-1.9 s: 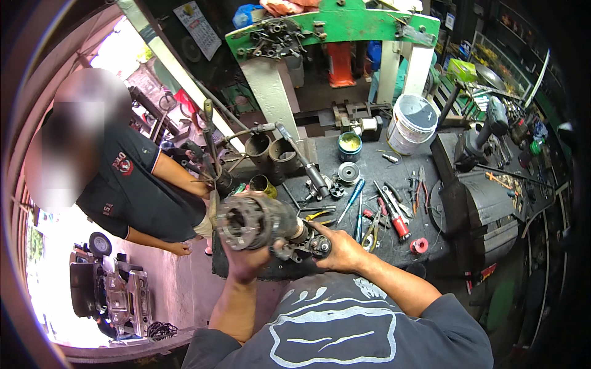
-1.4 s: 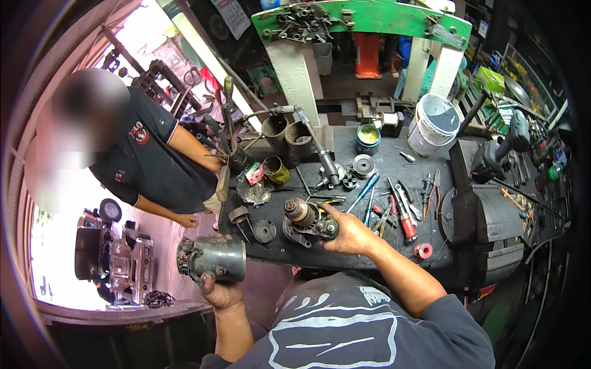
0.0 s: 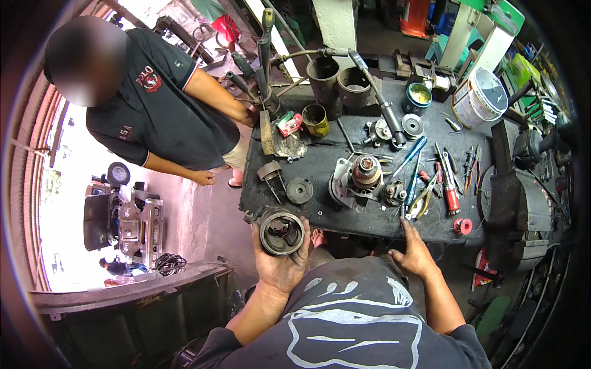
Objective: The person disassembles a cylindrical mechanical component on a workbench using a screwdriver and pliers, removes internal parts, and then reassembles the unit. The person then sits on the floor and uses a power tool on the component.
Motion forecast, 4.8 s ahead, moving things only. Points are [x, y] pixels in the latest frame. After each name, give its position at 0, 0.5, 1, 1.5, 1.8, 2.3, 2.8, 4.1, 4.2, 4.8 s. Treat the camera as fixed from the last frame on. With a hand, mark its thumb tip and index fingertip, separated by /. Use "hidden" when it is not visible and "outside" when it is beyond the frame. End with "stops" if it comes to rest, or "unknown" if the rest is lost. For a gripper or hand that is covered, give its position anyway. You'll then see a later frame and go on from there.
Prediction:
dark cylindrical motor casing with brush holder: [281, 232] [313, 242] [342, 255] [348, 258] [347, 256] [345, 255] [337, 251] [303, 235] [300, 231] [255, 199]
left hand: [250, 225]/[280, 212] [324, 263]/[303, 224] [343, 277]/[330, 233] [347, 278]/[335, 235] [346, 276]/[334, 231] [340, 272]/[330, 230] [329, 262]/[324, 225] [312, 255]/[304, 223] [310, 247]/[298, 218] [270, 204]/[250, 192]
right hand: [392, 254]/[404, 218] [380, 270]/[380, 240] [355, 274]/[343, 222] [357, 275]/[361, 223] [358, 275]/[356, 225] [359, 272]/[354, 225] [356, 267]/[352, 221] [345, 260]/[340, 231] [350, 259]/[346, 230] [379, 257]/[382, 235]

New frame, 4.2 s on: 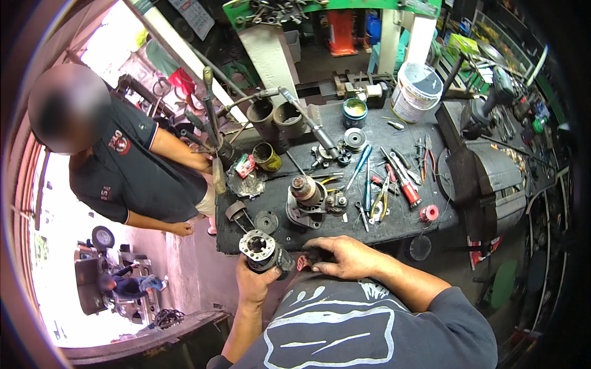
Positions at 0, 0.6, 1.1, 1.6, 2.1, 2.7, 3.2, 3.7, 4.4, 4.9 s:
dark cylindrical motor casing with brush holder: [265, 254] [230, 239] stops
motor armature with copper commutator: [306, 191] [306, 191] [306, 191] [300, 191] [280, 184] [285, 226] [283, 228] [286, 228] [290, 236] [293, 238]
left hand: [279, 267]/[265, 245] [245, 241]/[224, 234] [296, 229]/[266, 201] [315, 205]/[298, 180] [286, 183]/[283, 172] [290, 217]/[293, 211] [293, 222]/[291, 217] [290, 222]/[293, 216] [304, 239]/[297, 229] [302, 240]/[300, 229]
right hand: [316, 269]/[307, 245] [348, 263]/[345, 243] [328, 225]/[341, 182] [326, 220]/[333, 187] [327, 216]/[336, 186] [328, 218]/[338, 181] [332, 220]/[342, 179] [335, 228]/[343, 186] [313, 253]/[304, 211] [316, 257]/[306, 212]

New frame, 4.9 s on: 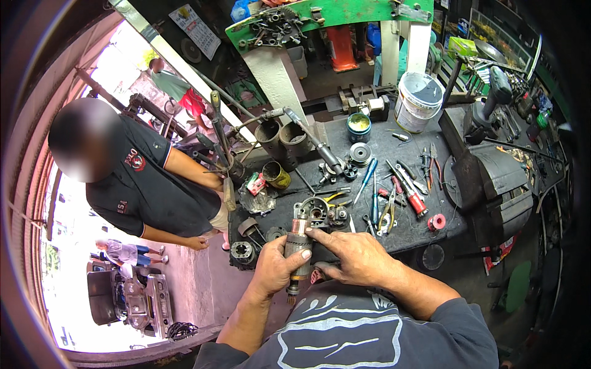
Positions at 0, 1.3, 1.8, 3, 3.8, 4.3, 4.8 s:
motor armature with copper commutator: [298, 251] [288, 255] [296, 253] [284, 243] [289, 244] [282, 266] [275, 278]
left hand: [308, 253]/[307, 242] [276, 250]/[299, 235] [299, 247]/[304, 236] [285, 236]/[290, 230] [296, 241]/[296, 233] [290, 270]/[283, 266] [279, 275]/[282, 272]
right hand: [321, 268]/[310, 226] [317, 276]/[306, 241] [319, 273]/[309, 240] [320, 277]/[306, 246] [321, 273]/[307, 237] [314, 280]/[289, 249] [300, 280]/[274, 257]

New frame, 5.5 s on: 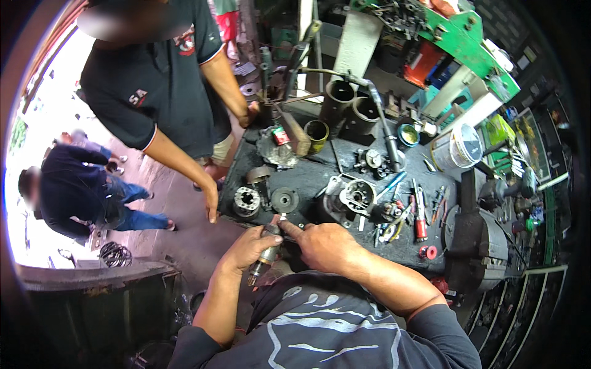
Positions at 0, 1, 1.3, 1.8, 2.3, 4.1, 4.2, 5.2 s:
motor armature with copper commutator: [269, 246] [271, 236] [272, 236] [258, 229] [251, 227] [277, 229] [277, 229] [262, 241]
left hand: [280, 238]/[282, 234] [284, 236]/[279, 232] [284, 238]/[276, 231] [250, 226]/[266, 205] [222, 224]/[262, 207] [269, 232]/[282, 205] [268, 233]/[282, 205] [234, 241]/[262, 226]
right hand: [302, 252]/[284, 219] [307, 253]/[293, 218] [307, 254]/[291, 218] [322, 268]/[314, 228] [339, 268]/[340, 232] [340, 270]/[342, 240] stops

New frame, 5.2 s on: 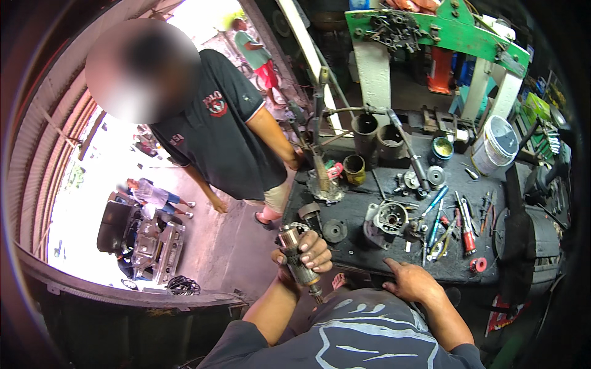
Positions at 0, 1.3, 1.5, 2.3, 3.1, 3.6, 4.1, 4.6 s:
motor armature with copper commutator: [299, 261] [250, 264] [240, 284] [163, 259] [165, 220] [161, 200] [164, 188] [165, 186]
left hand: [276, 262]/[299, 250] [243, 263]/[256, 251] [236, 278]/[239, 273] [165, 251]/[163, 255] [169, 213]/[167, 219] [166, 196]/[164, 199] [166, 183]/[165, 190] [167, 182]/[166, 190]
right hand: [385, 287]/[388, 259] [380, 309]/[386, 290] [371, 307]/[372, 284] [255, 255]/[257, 239] [220, 212]/[226, 204] [198, 184]/[203, 184] [193, 170]/[194, 167] [172, 176]/[166, 180]

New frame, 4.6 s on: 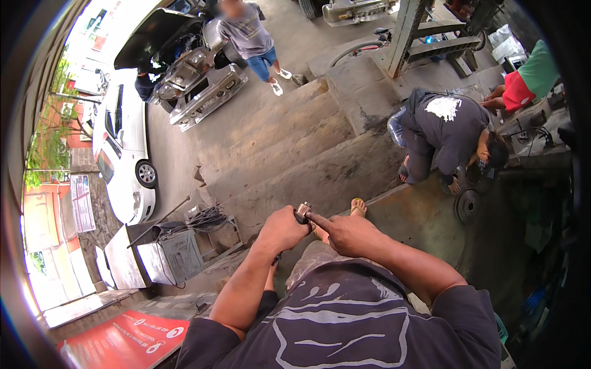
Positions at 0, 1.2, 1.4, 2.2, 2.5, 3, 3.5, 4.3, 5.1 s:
motor armature with copper commutator: [298, 220] [257, 214] [260, 188] [272, 149] [260, 142] [261, 140] [259, 140] [275, 141] [260, 140]
left hand: [312, 226]/[294, 223] [266, 221]/[255, 218] [270, 193]/[261, 190] [273, 157]/[269, 154] [260, 149]/[256, 149] [260, 147]/[256, 146] [265, 146]/[261, 142] [282, 146]/[276, 144] [265, 145]/[261, 143]
right hand: [336, 237]/[311, 212] [346, 204]/[350, 183] [349, 182]/[355, 164] [284, 164]/[280, 146] [273, 157]/[266, 137] [269, 151]/[267, 134] [312, 182]/[317, 180] [339, 198]/[346, 182] [279, 155]/[274, 136]

